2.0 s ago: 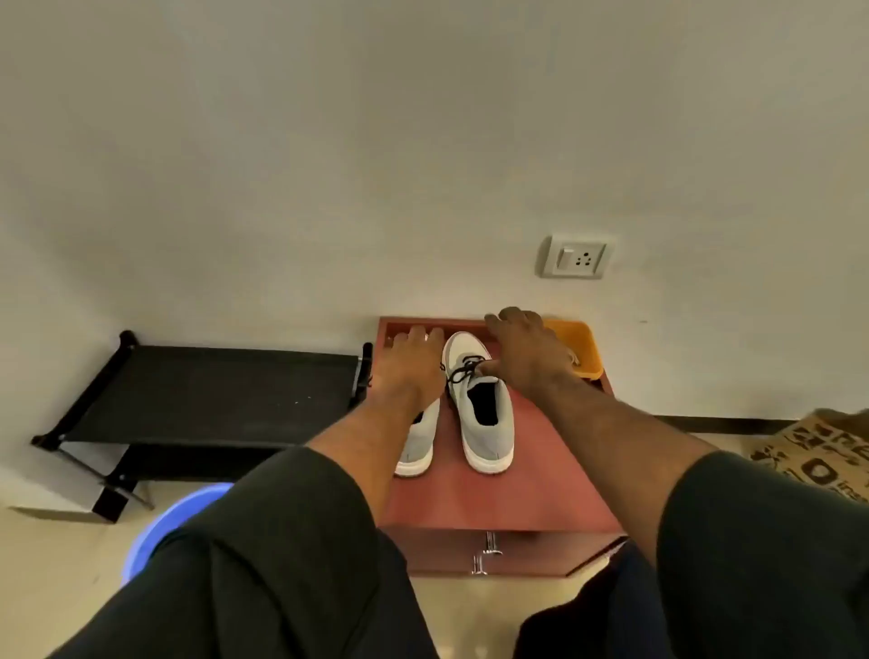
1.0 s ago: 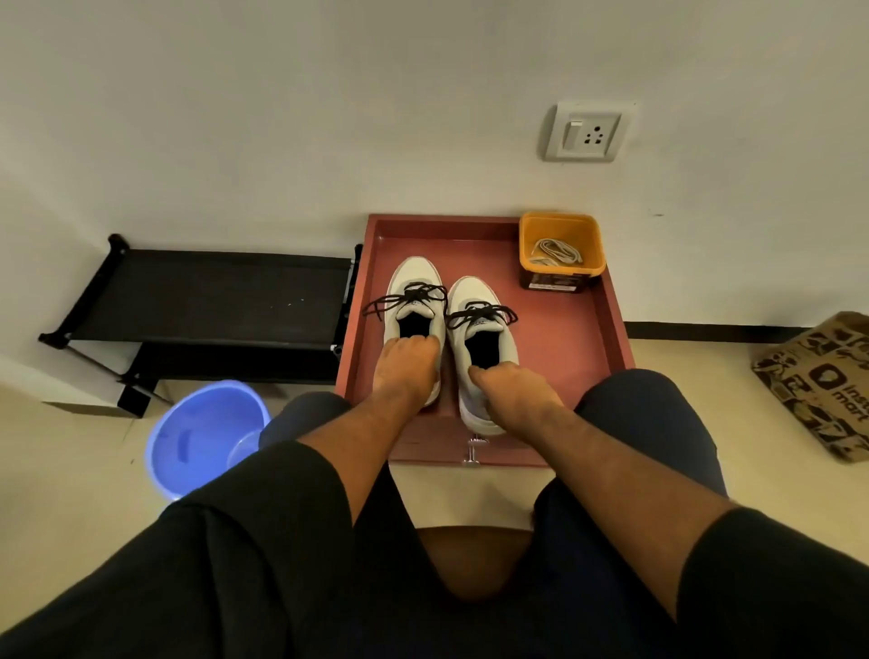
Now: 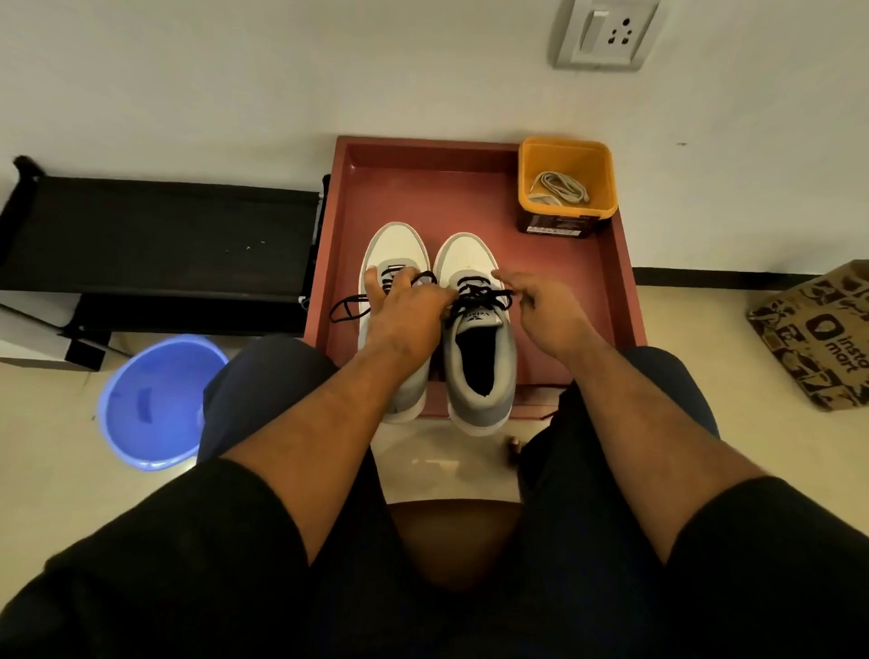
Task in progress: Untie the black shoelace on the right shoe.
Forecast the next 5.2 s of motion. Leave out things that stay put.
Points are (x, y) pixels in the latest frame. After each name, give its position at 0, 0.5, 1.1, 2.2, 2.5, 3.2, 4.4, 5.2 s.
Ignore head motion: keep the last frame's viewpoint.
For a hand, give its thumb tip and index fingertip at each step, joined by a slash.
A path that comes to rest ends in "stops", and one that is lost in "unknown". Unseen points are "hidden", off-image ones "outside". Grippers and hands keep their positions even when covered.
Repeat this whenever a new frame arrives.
black shoelace: (477, 298) (478, 296) (477, 292) (481, 295) (486, 279) (486, 293) (472, 296) (473, 301)
left hand: (430, 306)/(457, 290) (432, 279)/(435, 283) (421, 289)/(391, 229) (432, 294)/(429, 251) (364, 262)/(343, 220) (480, 317)/(462, 321) (450, 309)/(439, 336) (446, 310)/(438, 343)
right hand: (529, 299)/(496, 276) (518, 288)/(516, 281) (556, 266)/(591, 229) (525, 290)/(536, 267) (563, 277)/(573, 257) (500, 319)/(497, 288) (490, 295)/(487, 291) (481, 312)/(481, 277)

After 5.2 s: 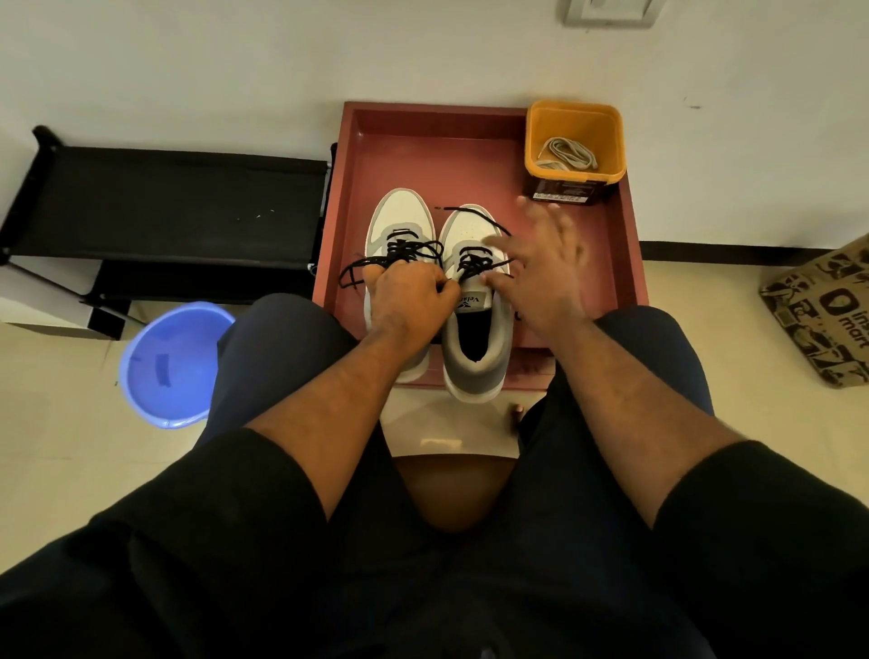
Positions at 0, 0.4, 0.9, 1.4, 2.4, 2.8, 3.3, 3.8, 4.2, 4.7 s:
left hand: (449, 270)/(440, 301) (448, 269)/(439, 300) (448, 271)/(442, 300) (473, 276)/(472, 255) (476, 282)/(468, 284) (467, 268)/(463, 242) (391, 231)/(389, 212) (451, 252)/(454, 254) (398, 229)/(354, 185) (449, 276)/(445, 278)
right hand: (483, 273)/(484, 238) (531, 244)/(530, 236) (497, 253)/(498, 247) (486, 277)/(493, 276) (490, 294)/(485, 287) (496, 292)/(489, 280) (500, 291)/(493, 277) (498, 287)/(492, 278) (493, 288)/(491, 277) (503, 275)/(500, 266)

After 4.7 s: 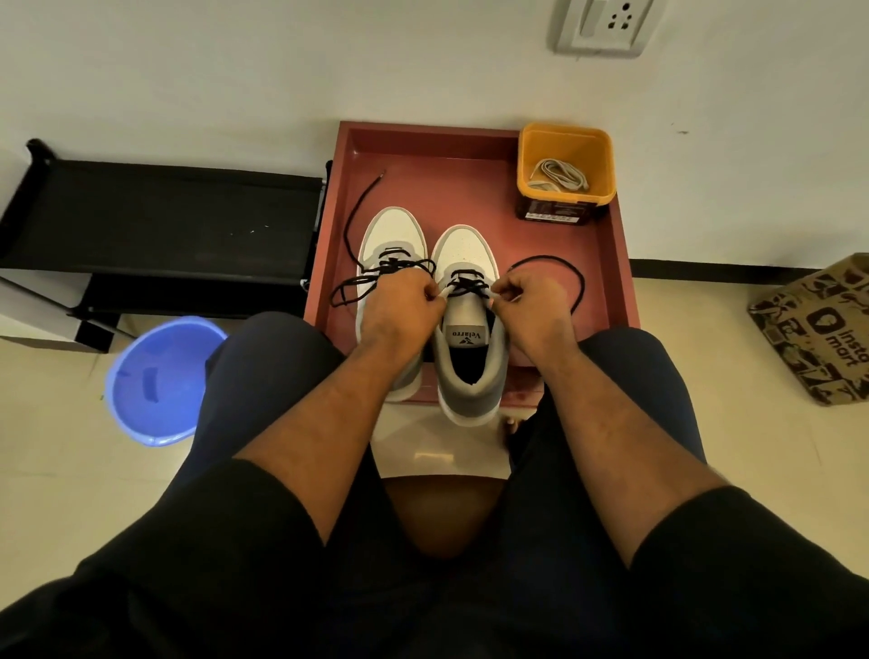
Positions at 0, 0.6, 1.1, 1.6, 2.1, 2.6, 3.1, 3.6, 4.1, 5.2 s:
black shoelace: (467, 283) (477, 291) (481, 289) (478, 287) (478, 292) (479, 289) (468, 287) (500, 298) (472, 290) (474, 291)
left hand: (442, 295)/(437, 297) (449, 308)/(447, 296) (451, 307)/(449, 293) (453, 307)/(450, 288) (456, 307)/(452, 295) (459, 307)/(453, 290) (459, 308)/(456, 297) (458, 303)/(458, 286) (449, 285)/(449, 287) (475, 308)/(472, 299)
right hand: (495, 295)/(492, 286) (499, 284)/(505, 267) (516, 265)/(523, 253) (535, 262)/(541, 257) (505, 269)/(504, 267) (498, 279)/(498, 273) (468, 305)/(462, 299) (524, 261)/(539, 244) (488, 305)/(484, 299) (485, 308)/(476, 308)

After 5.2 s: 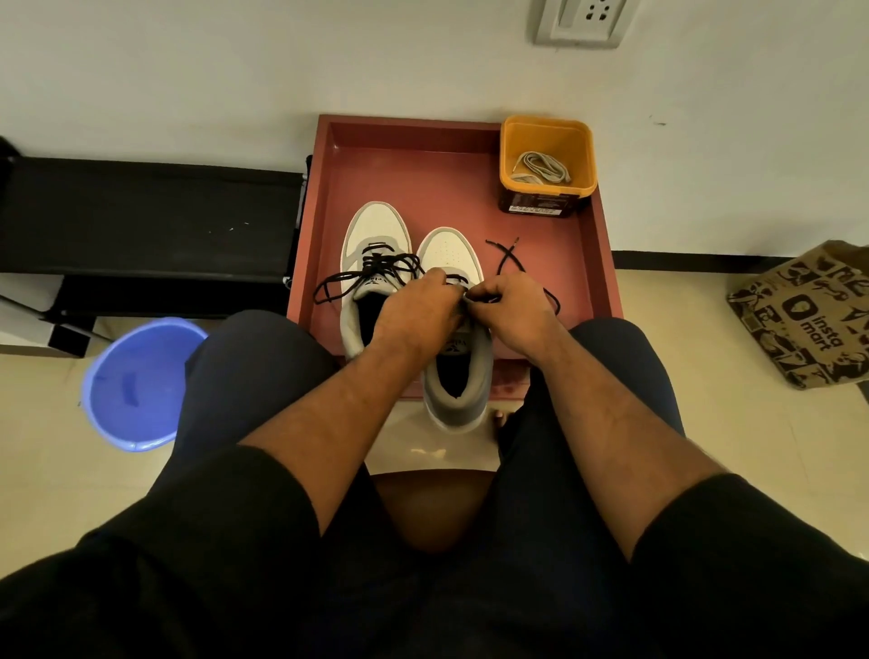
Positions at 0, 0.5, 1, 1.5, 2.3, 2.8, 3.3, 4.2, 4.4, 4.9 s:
black shoelace: (459, 284) (448, 284) (449, 280) (454, 279) (465, 275) (461, 279) (459, 280) (477, 284) (456, 283) (454, 281)
left hand: (460, 301)/(457, 292) (398, 234)/(396, 187) (420, 266)/(420, 269) (455, 287)/(438, 279) (443, 301)/(443, 282) (441, 305)/(446, 291) (443, 304)/(449, 285) (443, 305)/(444, 278) (445, 305)/(453, 299) (447, 305)/(455, 291)
right hand: (470, 300)/(461, 301) (474, 302)/(468, 292) (476, 300)/(469, 291) (474, 292)/(467, 276) (479, 276)/(478, 279) (474, 278)/(472, 274) (469, 278)/(469, 275) (518, 247)/(533, 231) (460, 297)/(460, 284) (465, 289)/(458, 280)

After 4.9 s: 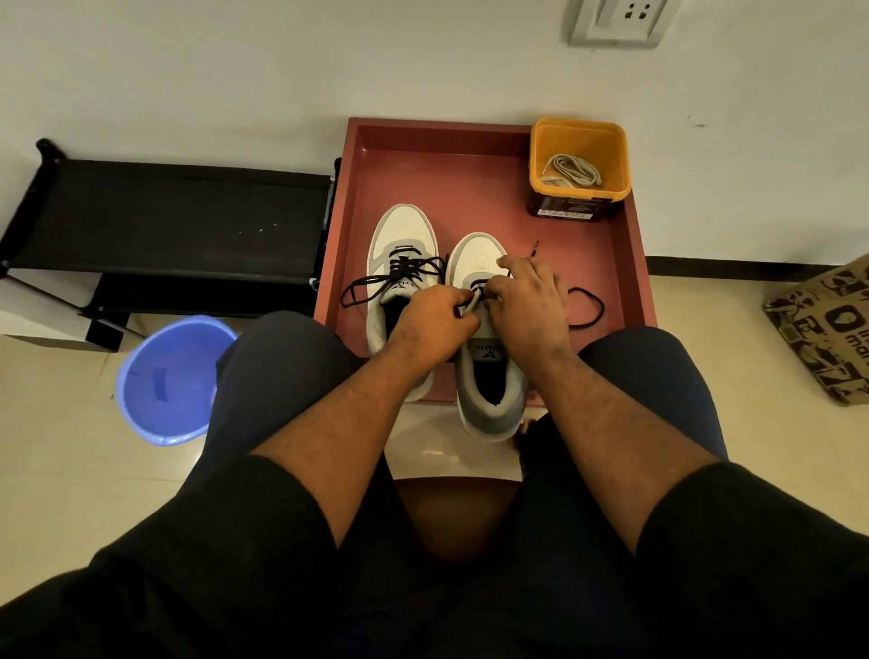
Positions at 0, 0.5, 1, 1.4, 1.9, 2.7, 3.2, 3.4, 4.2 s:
black shoelace: (482, 287) (506, 289) (520, 297) (501, 289) (492, 283) (495, 288) (463, 281) (493, 289) (459, 281)
left hand: (474, 311)/(482, 297) (471, 311)/(475, 286) (469, 310)/(470, 282) (494, 293)/(496, 281) (478, 265)/(466, 271) (484, 286)/(494, 271) (400, 242)/(397, 224) (486, 292)/(495, 261) (379, 223)/(366, 207)
right hand: (493, 294)/(485, 286) (524, 262)/(536, 237) (568, 243)/(569, 245) (507, 295)/(501, 299) (515, 290)/(510, 314) (517, 291)/(503, 295) (515, 292)/(501, 295) (517, 294)/(506, 307) (512, 293)/(502, 299)

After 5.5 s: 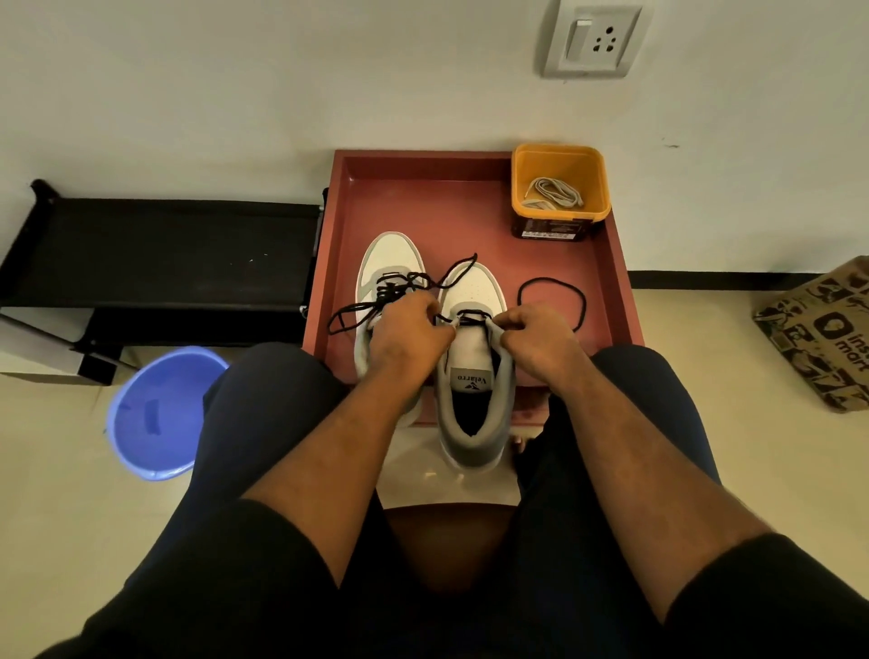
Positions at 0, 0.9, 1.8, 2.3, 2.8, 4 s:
black shoelace: (470, 315) (475, 312) (477, 298) (485, 291) (482, 310) (496, 297)
left hand: (449, 322)/(440, 310) (503, 352)/(489, 325) (492, 346)/(475, 335) (494, 348)/(481, 325) stops
right hand: (500, 331)/(484, 327) (498, 308)/(491, 313) (491, 291)/(487, 286) (507, 279)/(508, 291) (492, 309)/(485, 313) (485, 301)/(521, 252)

